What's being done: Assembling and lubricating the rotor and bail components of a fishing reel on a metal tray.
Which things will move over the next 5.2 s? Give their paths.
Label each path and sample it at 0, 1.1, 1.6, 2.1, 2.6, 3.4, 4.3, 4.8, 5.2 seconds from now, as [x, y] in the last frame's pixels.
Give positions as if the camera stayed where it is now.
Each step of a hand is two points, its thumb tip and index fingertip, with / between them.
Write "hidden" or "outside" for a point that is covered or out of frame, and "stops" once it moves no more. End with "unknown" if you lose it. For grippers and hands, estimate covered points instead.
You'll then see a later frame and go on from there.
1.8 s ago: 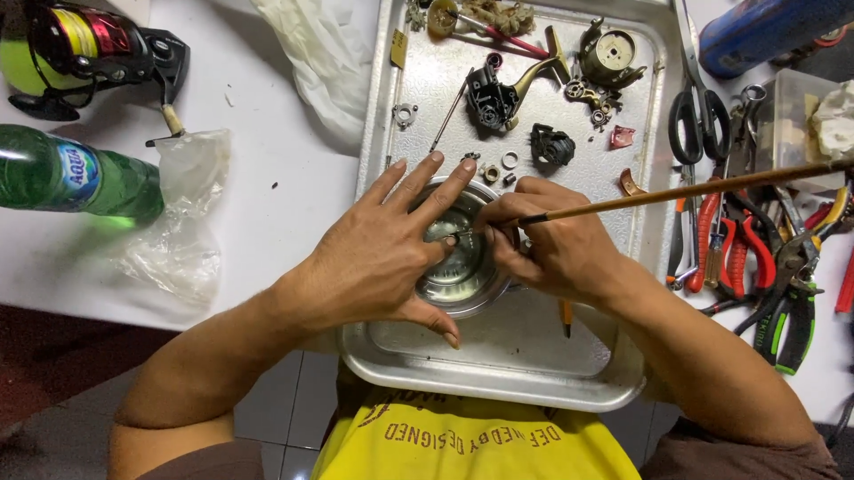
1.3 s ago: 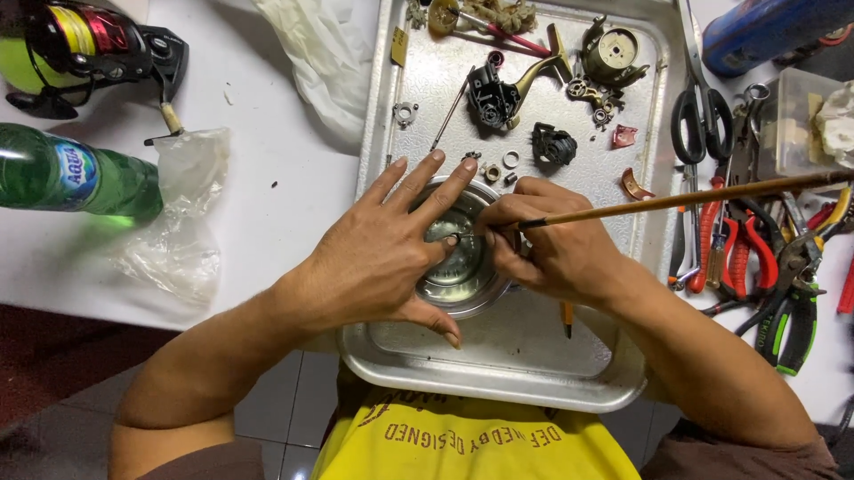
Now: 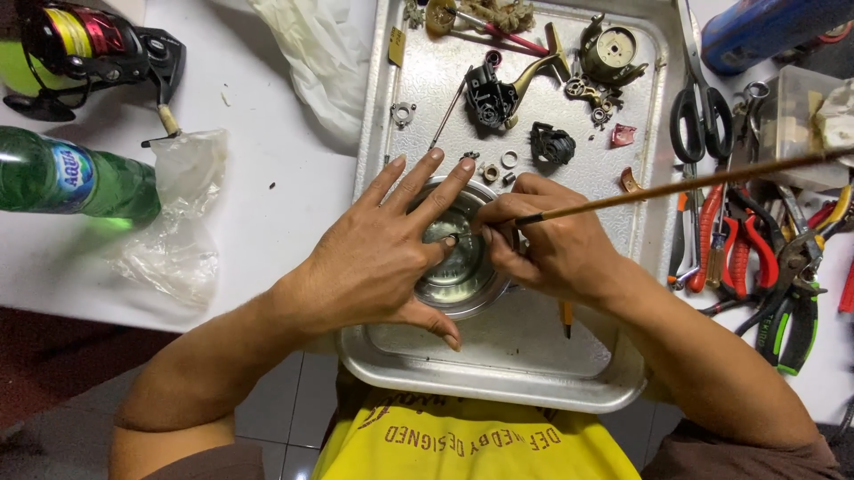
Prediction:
long wooden-handled paintbrush: [651, 192] [652, 198] [652, 202] [649, 204] [634, 168] [640, 180] [637, 202] [628, 155] [639, 163]

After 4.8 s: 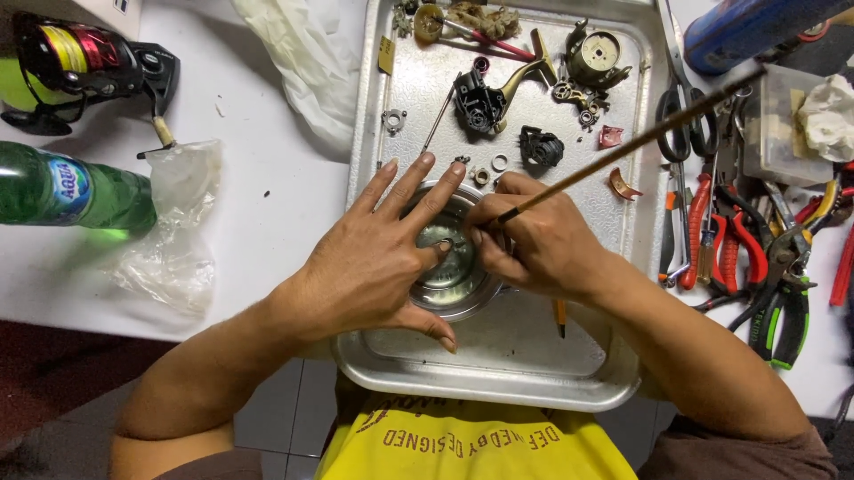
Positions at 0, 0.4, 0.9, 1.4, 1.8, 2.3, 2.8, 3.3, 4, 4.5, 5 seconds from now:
long wooden-handled paintbrush: [611, 157] [622, 164] [624, 161] [624, 173] [621, 184] [626, 188] [618, 205] [621, 200] [617, 177] [614, 178] [618, 193]

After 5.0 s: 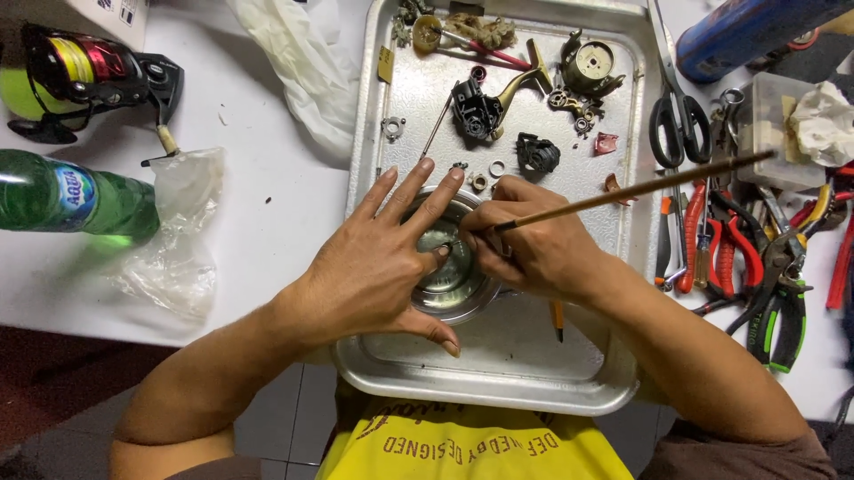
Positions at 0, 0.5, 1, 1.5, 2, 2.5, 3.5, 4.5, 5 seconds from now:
long wooden-handled paintbrush: [614, 196] [632, 197] [616, 189] [613, 177] [628, 186] [635, 190] [626, 184] [637, 153] [651, 144]
left hand: [460, 352]/[441, 254] [460, 350]/[436, 256] [460, 350]/[438, 254] [460, 353]/[437, 254] [460, 354]/[436, 258] [459, 351]/[437, 254] [460, 352]/[437, 255] [456, 353]/[432, 258] [436, 351]/[460, 234]
right hand: [469, 240]/[472, 232] [472, 240]/[473, 234] [470, 240]/[472, 232] [470, 237]/[473, 234] [472, 240]/[472, 232] [481, 243]/[478, 234] [479, 243]/[479, 238] [481, 232]/[479, 225] [485, 227]/[485, 222]

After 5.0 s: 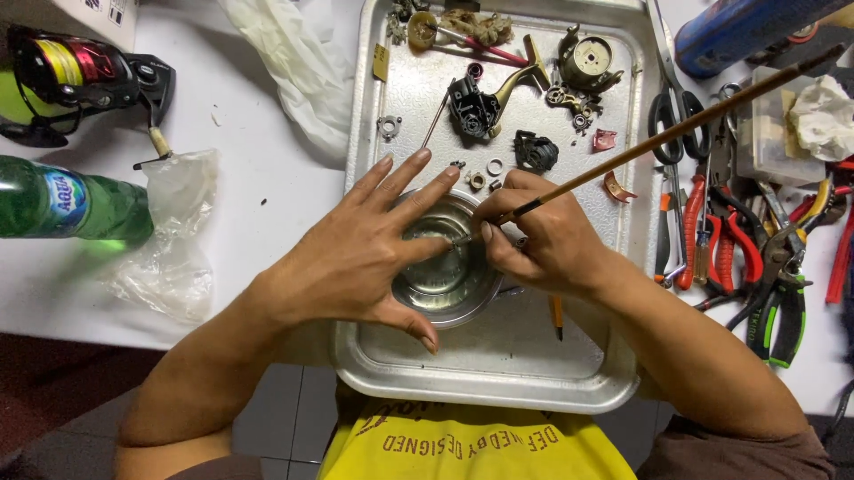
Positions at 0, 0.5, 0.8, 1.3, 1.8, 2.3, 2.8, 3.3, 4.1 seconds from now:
long wooden-handled paintbrush: [649, 144] [631, 163] [636, 173] [629, 165] [626, 165] [609, 172] [606, 171] [613, 178] [606, 186]
left hand: [434, 355]/[457, 236] [436, 342]/[446, 245] [430, 349]/[449, 253] [433, 354]/[453, 249] [437, 355]/[454, 254] [440, 354]/[452, 257] stops
right hand: [481, 229]/[482, 224] [480, 235]/[478, 228] [478, 242]/[478, 233] [481, 238]/[477, 232] [476, 242]/[477, 231] [473, 248]/[478, 239] stops

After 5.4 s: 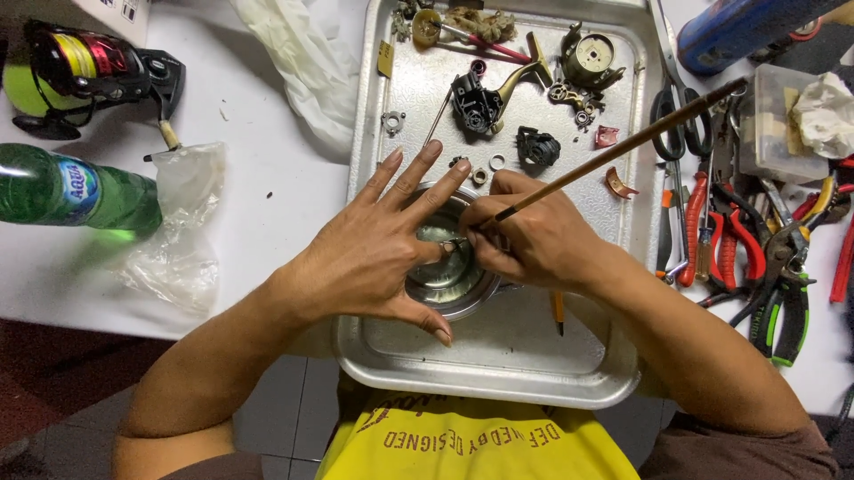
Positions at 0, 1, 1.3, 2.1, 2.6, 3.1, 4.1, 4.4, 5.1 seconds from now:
long wooden-handled paintbrush: [603, 157] [605, 156] [605, 145] [622, 160] [618, 167] [636, 154] [617, 176] stops

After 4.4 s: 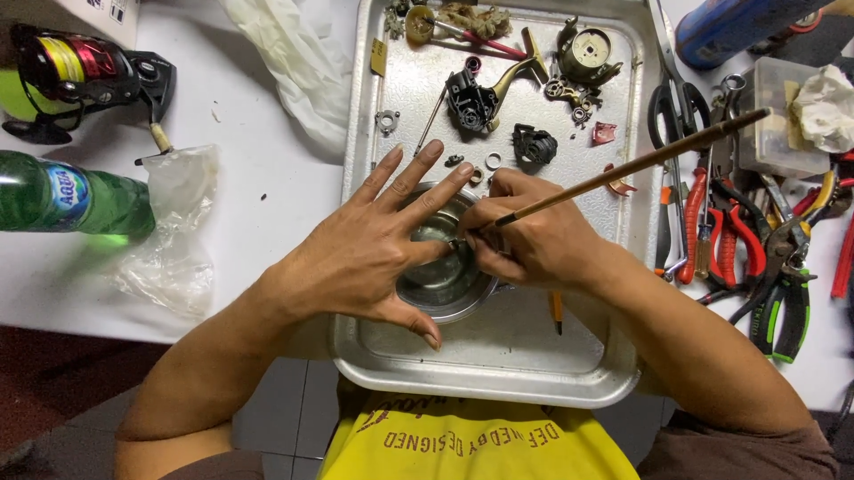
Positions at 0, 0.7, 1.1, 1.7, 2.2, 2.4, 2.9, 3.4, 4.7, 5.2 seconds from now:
long wooden-handled paintbrush: [614, 173] [613, 175] [601, 178] [599, 188] [612, 187] [612, 189] [613, 176] [611, 172] [594, 171] [587, 170]

